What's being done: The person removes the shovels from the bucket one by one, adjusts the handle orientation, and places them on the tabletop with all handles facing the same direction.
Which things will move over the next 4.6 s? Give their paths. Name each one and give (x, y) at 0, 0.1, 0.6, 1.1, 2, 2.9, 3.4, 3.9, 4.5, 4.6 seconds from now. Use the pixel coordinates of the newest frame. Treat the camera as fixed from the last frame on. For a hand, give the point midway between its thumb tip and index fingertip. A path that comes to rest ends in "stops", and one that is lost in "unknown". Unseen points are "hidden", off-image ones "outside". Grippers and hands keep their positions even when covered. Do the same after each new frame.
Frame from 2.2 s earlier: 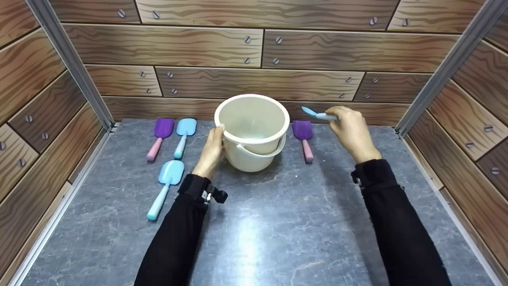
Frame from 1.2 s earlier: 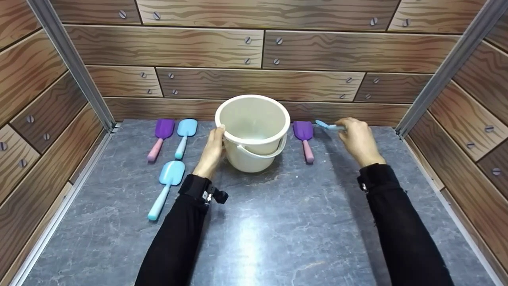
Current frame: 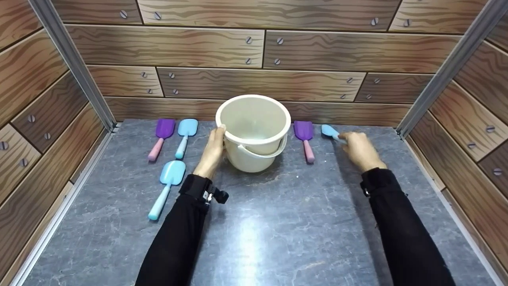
right hand: (345, 145) (344, 146) (342, 155) (341, 159) (329, 133) (301, 116) (280, 119) (263, 127) (256, 139) (255, 141)

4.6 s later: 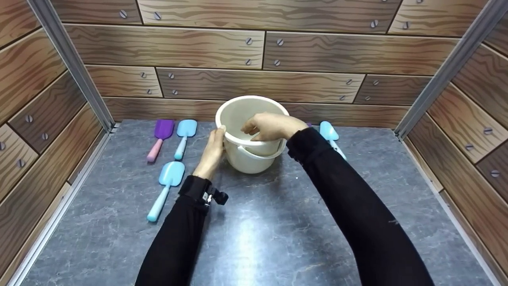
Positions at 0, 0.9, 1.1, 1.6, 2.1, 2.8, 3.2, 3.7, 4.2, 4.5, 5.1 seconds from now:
light blue toy shovel: hidden hidden hidden (243, 140) (249, 134) (261, 135) (262, 126) (263, 121) (264, 114) (266, 112) (278, 109)
right hand: (255, 142) (249, 154) (248, 154) (249, 151) (254, 141) (269, 130) (270, 125) (273, 122) (277, 117) (282, 115) (294, 113)

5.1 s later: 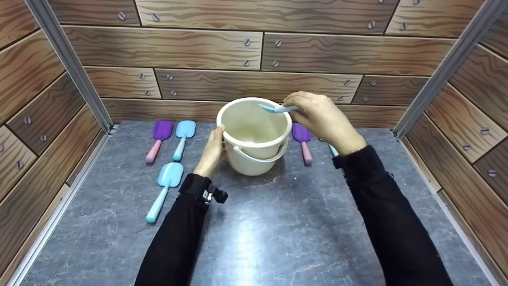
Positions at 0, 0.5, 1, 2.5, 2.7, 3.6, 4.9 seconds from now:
light blue toy shovel: (276, 110) (287, 107) (300, 106) (330, 113) (332, 115) (342, 124) (355, 136)
right hand: (292, 114) (303, 113) (317, 112) (346, 119) (347, 121) (355, 128) (366, 138)

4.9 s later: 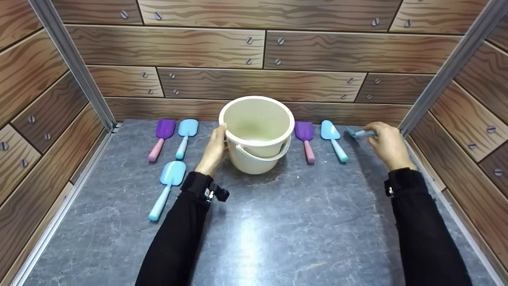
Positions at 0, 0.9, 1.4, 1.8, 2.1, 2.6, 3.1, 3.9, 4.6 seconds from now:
right hand: (370, 137) (369, 147) (367, 153) (366, 156) (364, 152) (357, 138) (346, 127) (316, 116) (285, 121)

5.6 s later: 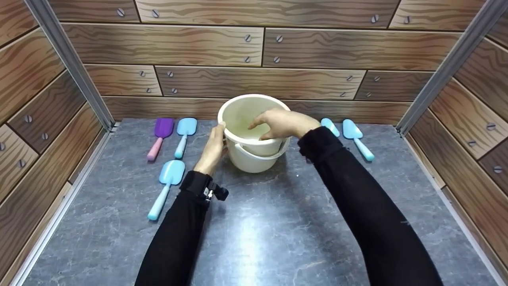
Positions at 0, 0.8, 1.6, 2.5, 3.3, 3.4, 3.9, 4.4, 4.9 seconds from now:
green toy shovel: hidden hidden hidden (266, 135) (266, 126) (267, 124) (270, 121) (274, 117) (281, 111)
right hand: (263, 140) (248, 151) (250, 152) (268, 134) (273, 127) (274, 126) (283, 120) (289, 118) (296, 116)

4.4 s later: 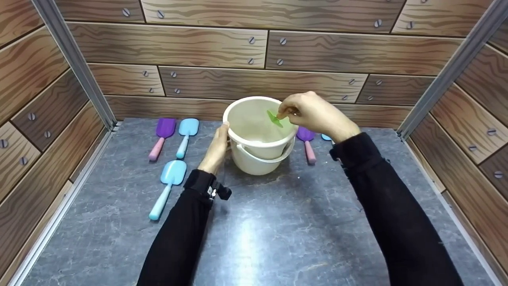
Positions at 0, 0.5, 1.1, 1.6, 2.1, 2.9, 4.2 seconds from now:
green toy shovel: (276, 118) (284, 113) (299, 110) (309, 117) (312, 131) (307, 155) (300, 174)
right hand: (292, 120) (299, 118) (319, 118) (329, 127) (330, 141) (322, 162) (310, 201)

